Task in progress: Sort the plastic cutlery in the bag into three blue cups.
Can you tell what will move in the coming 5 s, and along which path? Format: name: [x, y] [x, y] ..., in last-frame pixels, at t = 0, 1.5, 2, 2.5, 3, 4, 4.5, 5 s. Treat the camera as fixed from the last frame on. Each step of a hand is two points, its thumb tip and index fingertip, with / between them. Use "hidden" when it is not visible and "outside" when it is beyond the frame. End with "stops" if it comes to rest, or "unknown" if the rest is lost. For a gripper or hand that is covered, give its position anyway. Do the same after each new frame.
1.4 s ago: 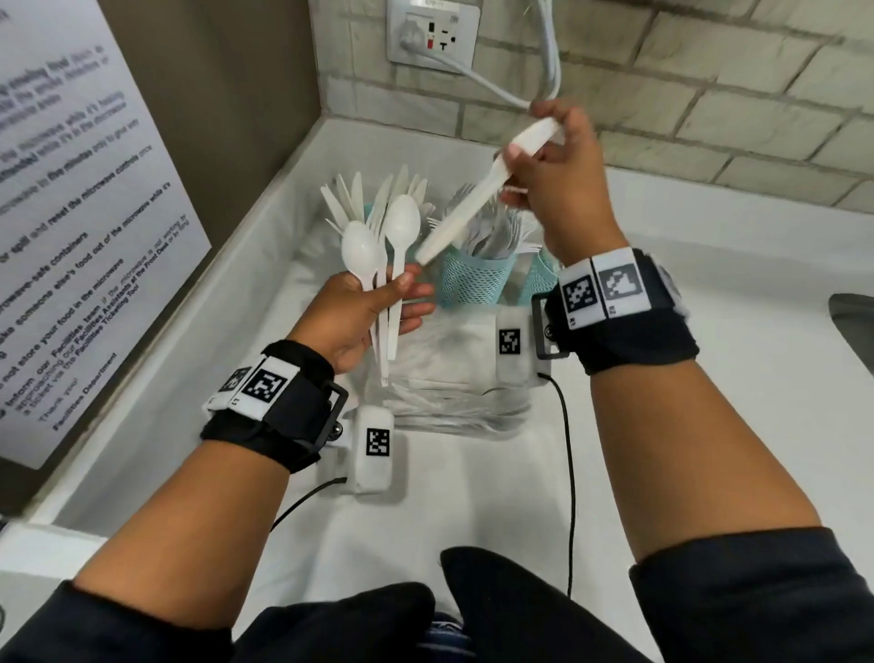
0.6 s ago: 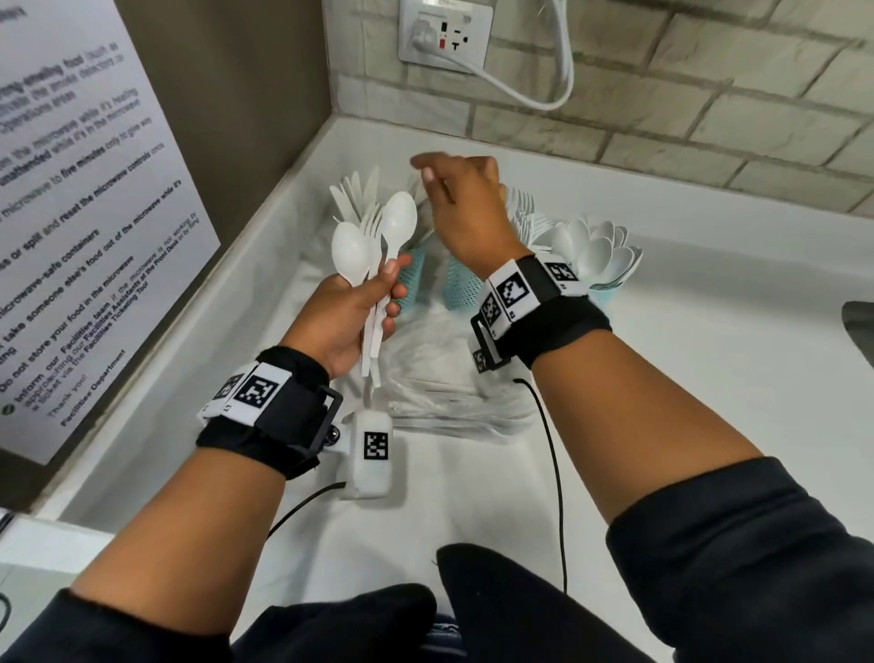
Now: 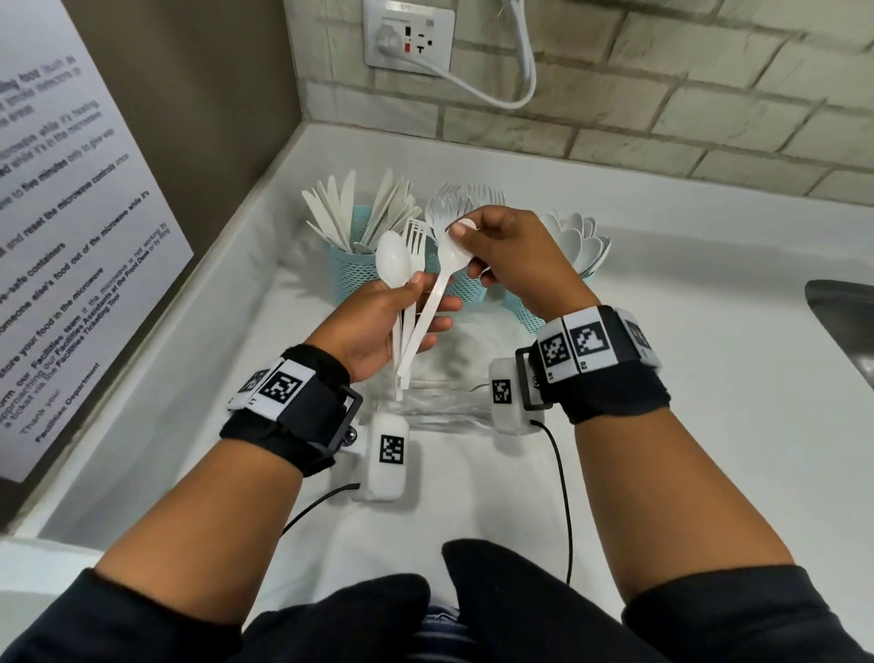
clear plastic bag: [453, 380] [453, 380] [453, 380] [453, 380] [453, 380] [453, 380] [470, 385] [473, 380]
white plastic spoon: [436, 293] [454, 315] [614, 211] hidden hidden hidden hidden hidden
white plastic fork: [411, 294] [441, 313] [443, 298] [451, 269] [462, 171] hidden hidden hidden
left hand: [424, 271]/[454, 281] [461, 282]/[478, 299] [461, 266]/[478, 261] [453, 215]/[484, 215] [455, 111]/[478, 98] [473, 220]/[477, 185] [438, 401]/[441, 390] [451, 410]/[446, 392]
right hand: [453, 227]/[450, 234] [485, 263]/[487, 269] [688, 164]/[672, 149] [582, 238]/[577, 234] [552, 250]/[554, 239] [544, 254]/[563, 205] [484, 338]/[487, 334] [502, 378]/[481, 306]

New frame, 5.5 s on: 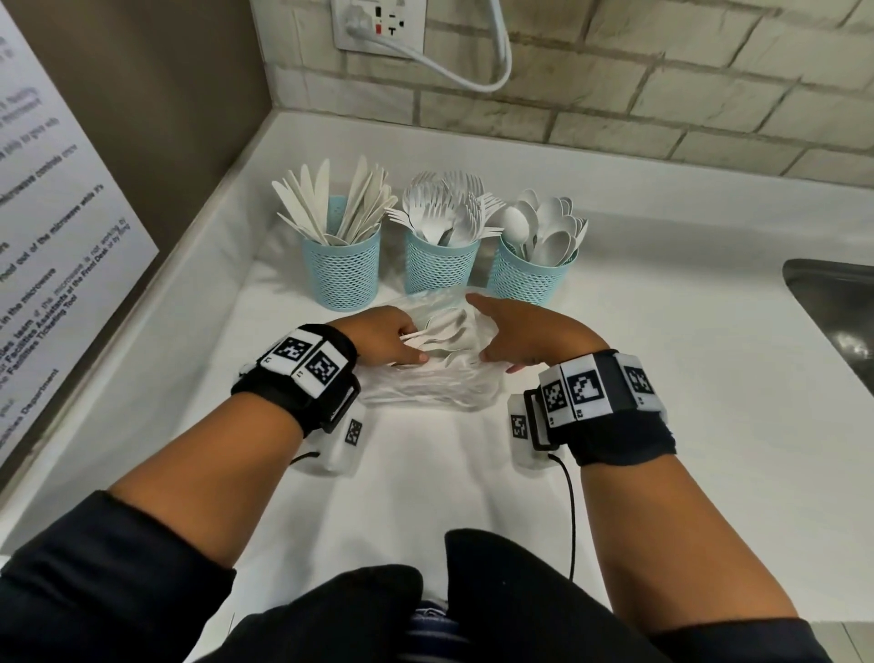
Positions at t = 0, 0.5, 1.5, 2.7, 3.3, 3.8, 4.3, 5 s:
bunch of white plastic spoons: [437, 332] [418, 321] [422, 293] [435, 300] [439, 297] [442, 295] [445, 292] [511, 239]
left hand: [430, 355]/[412, 360] [423, 354]/[427, 346] [437, 300]/[451, 292] [445, 315]/[455, 313] [441, 296]/[448, 300] [447, 313]/[452, 310] [449, 312]/[454, 314] [444, 316]/[454, 320]
right hand: [481, 352]/[465, 287] [480, 348]/[473, 293] [455, 263]/[457, 255] [450, 256]/[474, 241] [479, 258]/[481, 253] [466, 259]/[461, 253] [460, 261]/[463, 256] [543, 207]/[526, 205]

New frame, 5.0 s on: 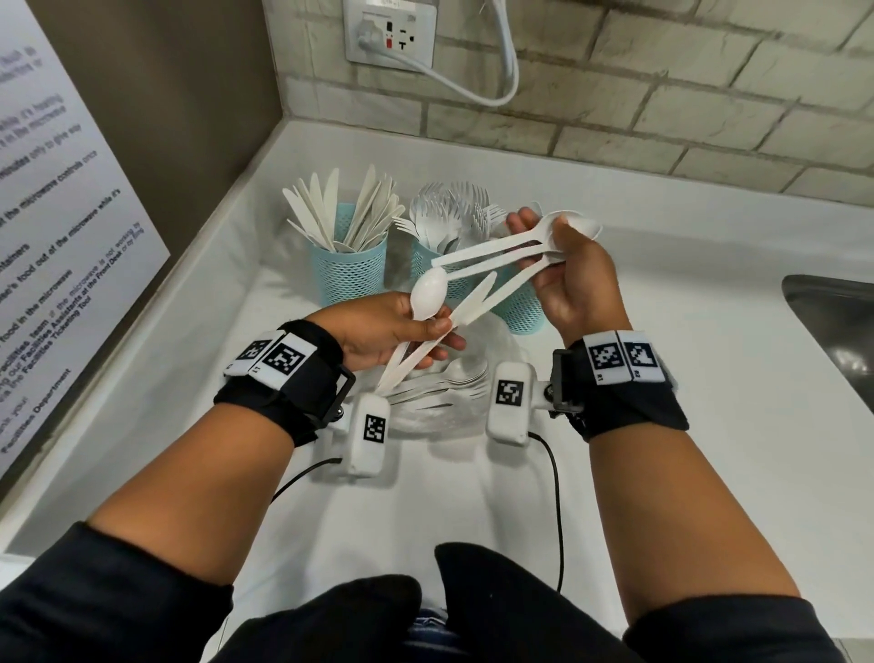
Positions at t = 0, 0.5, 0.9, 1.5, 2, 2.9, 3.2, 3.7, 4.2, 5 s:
bunch of white plastic spoons: [516, 250] [617, 218] [550, 230] hidden hidden hidden hidden hidden hidden hidden
white plastic spoon: [414, 323] [413, 308] [409, 308] [416, 304] [439, 293] [551, 233] [538, 247] hidden hidden hidden
white plastic knife: [440, 332] [437, 315] [433, 313] [435, 317] [420, 334] [385, 242] [336, 146] [355, 192] hidden hidden
left hand: [450, 325]/[459, 328] [455, 292]/[459, 300] [451, 291]/[455, 300] [453, 291]/[467, 300] [467, 296]/[470, 300] [384, 200]/[412, 199] [329, 121]/[349, 87] [363, 178]/[353, 206] [372, 201]/[347, 174] [454, 384]/[438, 369]
right hand: [548, 220]/[532, 217] [711, 138]/[666, 168] [560, 164]/[541, 196] [440, 200]/[453, 209] [450, 251]/[463, 274] [577, 198]/[556, 192] [563, 221]/[543, 214] [559, 222]/[544, 228] [527, 235]/[535, 213] [486, 354]/[460, 320]

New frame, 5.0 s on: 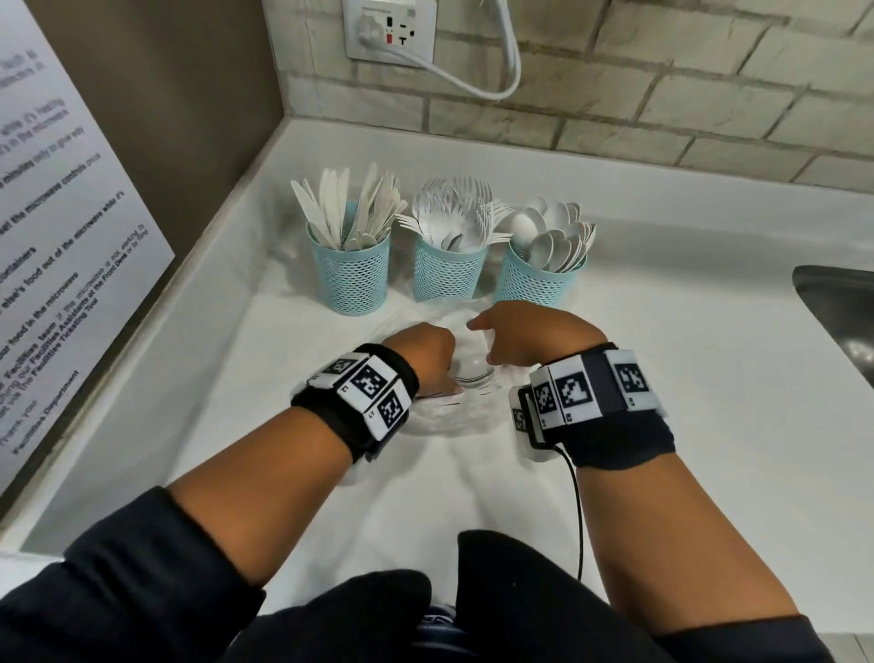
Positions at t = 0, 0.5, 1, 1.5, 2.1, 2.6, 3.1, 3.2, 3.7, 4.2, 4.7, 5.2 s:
bunch of white plastic spoons: [454, 367] [459, 363] [433, 320] [429, 281] [440, 300] [446, 308] [466, 289] [478, 276] [583, 193] [541, 232] hidden hidden
white plastic knife: hidden hidden [439, 335] [448, 304] [453, 321] [435, 335] [416, 350] [414, 352] [429, 318] [425, 316] [356, 177] [331, 179]
left hand: [459, 381]/[444, 365] [453, 370]/[435, 361] [454, 322]/[459, 323] [451, 273]/[472, 275] [457, 278]/[471, 289] [468, 286]/[480, 303] [476, 309]/[484, 315] [472, 316]/[482, 319] [457, 292]/[470, 303] [442, 290]/[460, 293] [351, 117]/[376, 102] [328, 128]/[347, 145]
right hand: [491, 350]/[465, 316] [494, 344]/[469, 310] [478, 337]/[477, 305] [482, 245]/[487, 263] [481, 245]/[477, 261] [465, 248]/[462, 266] [486, 249]/[481, 243] [503, 236]/[498, 226] [639, 144]/[631, 127] [551, 229]/[545, 211] [531, 224]/[523, 218] [534, 231]/[527, 225]

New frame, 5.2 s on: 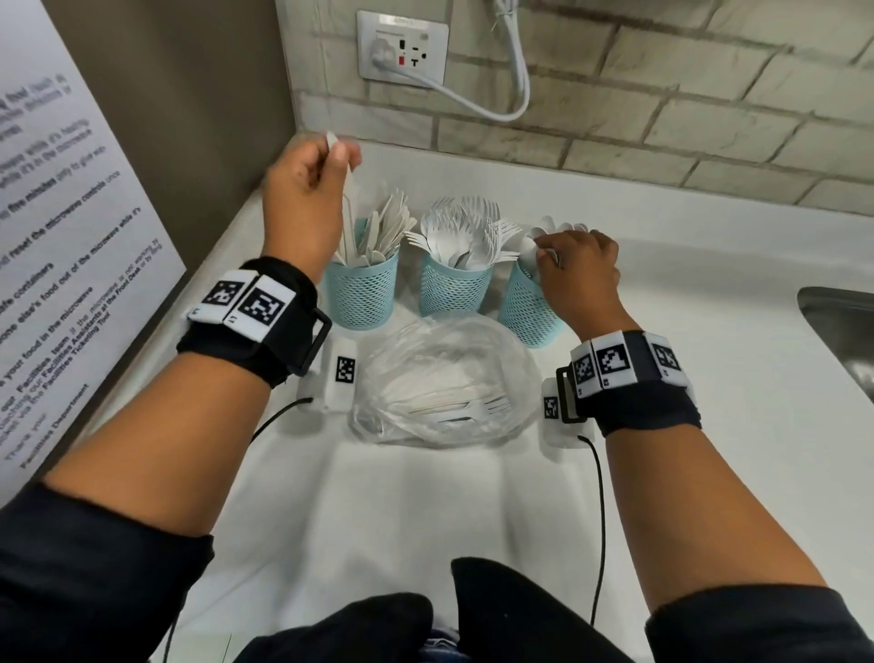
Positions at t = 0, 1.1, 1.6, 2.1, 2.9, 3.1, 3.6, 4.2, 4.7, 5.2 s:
clear plastic bag: [445, 381] [466, 388] [464, 391] [466, 388] [460, 389] stops
bunch of white plastic forks: [457, 410] [469, 413] [476, 416] [473, 404] [458, 349] [448, 333] [463, 319] [463, 323] [465, 311] [523, 207]
white plastic knife: hidden hidden hidden hidden [447, 344] [434, 330] [441, 311] [438, 313] [429, 303] [411, 286]
left hand: [342, 149]/[360, 165] [463, 420]/[456, 387] [462, 433]/[448, 411] [459, 416]/[451, 398] [451, 366]/[459, 367] [456, 335]/[467, 335] [465, 311]/[484, 307] [464, 302]/[479, 306] [454, 293]/[468, 301] [432, 274]/[446, 285]
right hand: [541, 250]/[534, 244] [502, 383]/[482, 333] [505, 385]/[486, 326] [502, 377]/[488, 323] [512, 370]/[489, 319] [496, 375]/[482, 316] [480, 278]/[480, 262] [481, 273]/[481, 266] [482, 260]/[483, 264] [566, 154]/[565, 153]

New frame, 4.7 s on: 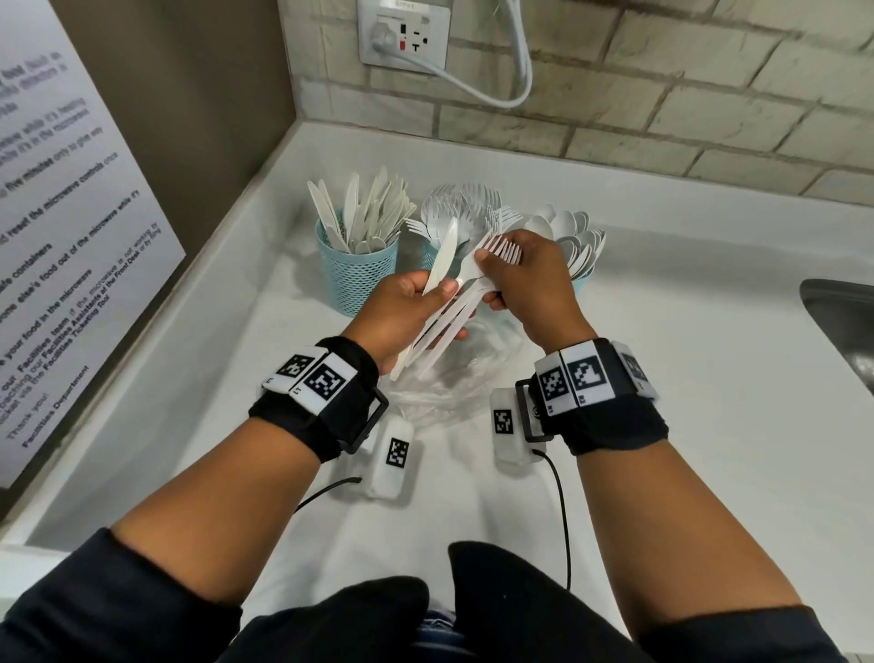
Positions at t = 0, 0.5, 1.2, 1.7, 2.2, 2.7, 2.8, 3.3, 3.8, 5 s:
bunch of white plastic forks: [464, 298] [523, 193] [473, 216] hidden hidden hidden hidden hidden hidden hidden
white plastic knife: [429, 290] [410, 273] [413, 295] [378, 229] [339, 154] [326, 134] [339, 191] hidden hidden hidden
left hand: [454, 280]/[468, 288] [431, 261]/[445, 272] [420, 273]/[447, 276] [383, 219]/[383, 174] [326, 117]/[329, 63] [310, 86]/[323, 78] [334, 148]/[351, 163] [414, 216]/[418, 208] [463, 414]/[445, 367] [436, 345]/[436, 335]
right hand: [482, 247]/[483, 251] [567, 139]/[566, 138] [473, 219]/[464, 200] [469, 202]/[466, 171] [478, 216]/[470, 194] [485, 229]/[474, 206] [486, 231]/[474, 210] [484, 314]/[512, 312] [505, 403]/[508, 353] [496, 379]/[502, 340]

